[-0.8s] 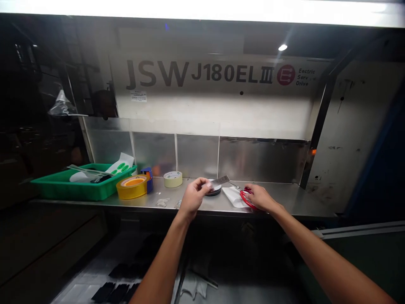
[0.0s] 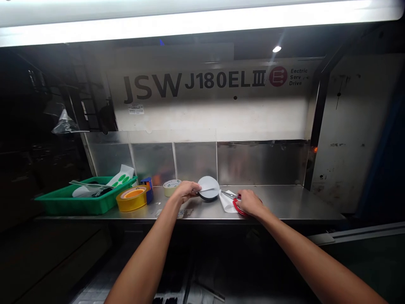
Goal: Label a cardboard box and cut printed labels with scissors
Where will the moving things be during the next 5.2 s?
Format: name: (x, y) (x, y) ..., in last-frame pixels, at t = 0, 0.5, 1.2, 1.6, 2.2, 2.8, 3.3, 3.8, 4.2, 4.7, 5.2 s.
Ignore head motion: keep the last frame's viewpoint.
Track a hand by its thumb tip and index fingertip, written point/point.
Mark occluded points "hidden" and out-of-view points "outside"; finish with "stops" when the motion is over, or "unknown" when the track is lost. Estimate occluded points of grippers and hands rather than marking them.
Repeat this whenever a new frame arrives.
red-handled scissors: (236, 203) (232, 199) hidden hidden outside outside outside outside outside stops
white printed label strip: (206, 188) (207, 197) (233, 261) outside outside outside outside outside outside outside outside
round white-topped black disc: (208, 188) (208, 200) (212, 198) stops
left hand: (200, 189)/(199, 187) (202, 200)/(200, 198) (231, 278)/(224, 271) outside unknown
right hand: (240, 203)/(238, 200) (232, 197)/(232, 190) unknown

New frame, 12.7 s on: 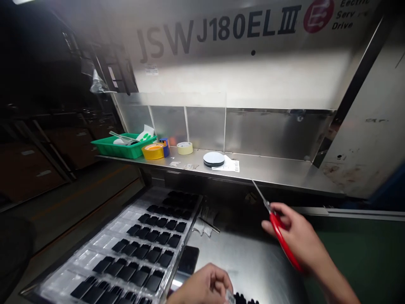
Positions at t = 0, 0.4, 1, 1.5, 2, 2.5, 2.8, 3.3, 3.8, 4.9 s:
red-handled scissors: (277, 226) (252, 169) (255, 171) (258, 173) stops
white printed label strip: (229, 297) (195, 283) (184, 224) (196, 170) (190, 182) (180, 197) (173, 265) outside hidden hidden
small cut label piece: hidden hidden (193, 212) (200, 166) (198, 167) (198, 167) (198, 167) hidden hidden hidden
left hand: outside/(230, 297) (198, 299)/(201, 280) (185, 227)/(196, 205) (193, 174)/(202, 163) (190, 168)/(200, 153) (180, 201)/(179, 192) (172, 272)/(171, 258) unknown
right hand: (263, 224)/(265, 210) (241, 166)/(245, 160) (228, 165)/(226, 162) (210, 161)/(212, 160) (209, 162)/(208, 158) (195, 176)/(195, 169) (171, 258)/(178, 254) outside unknown

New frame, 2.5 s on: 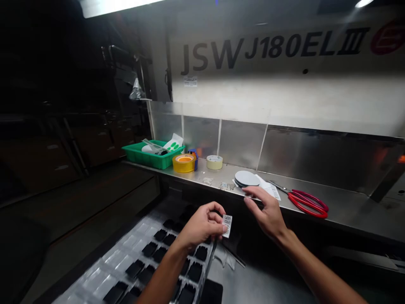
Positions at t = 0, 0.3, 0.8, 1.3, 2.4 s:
white printed label strip: (227, 225) outside hidden hidden hidden
left hand: (229, 231)/(223, 218) outside unknown
right hand: (246, 200)/(243, 191) outside unknown

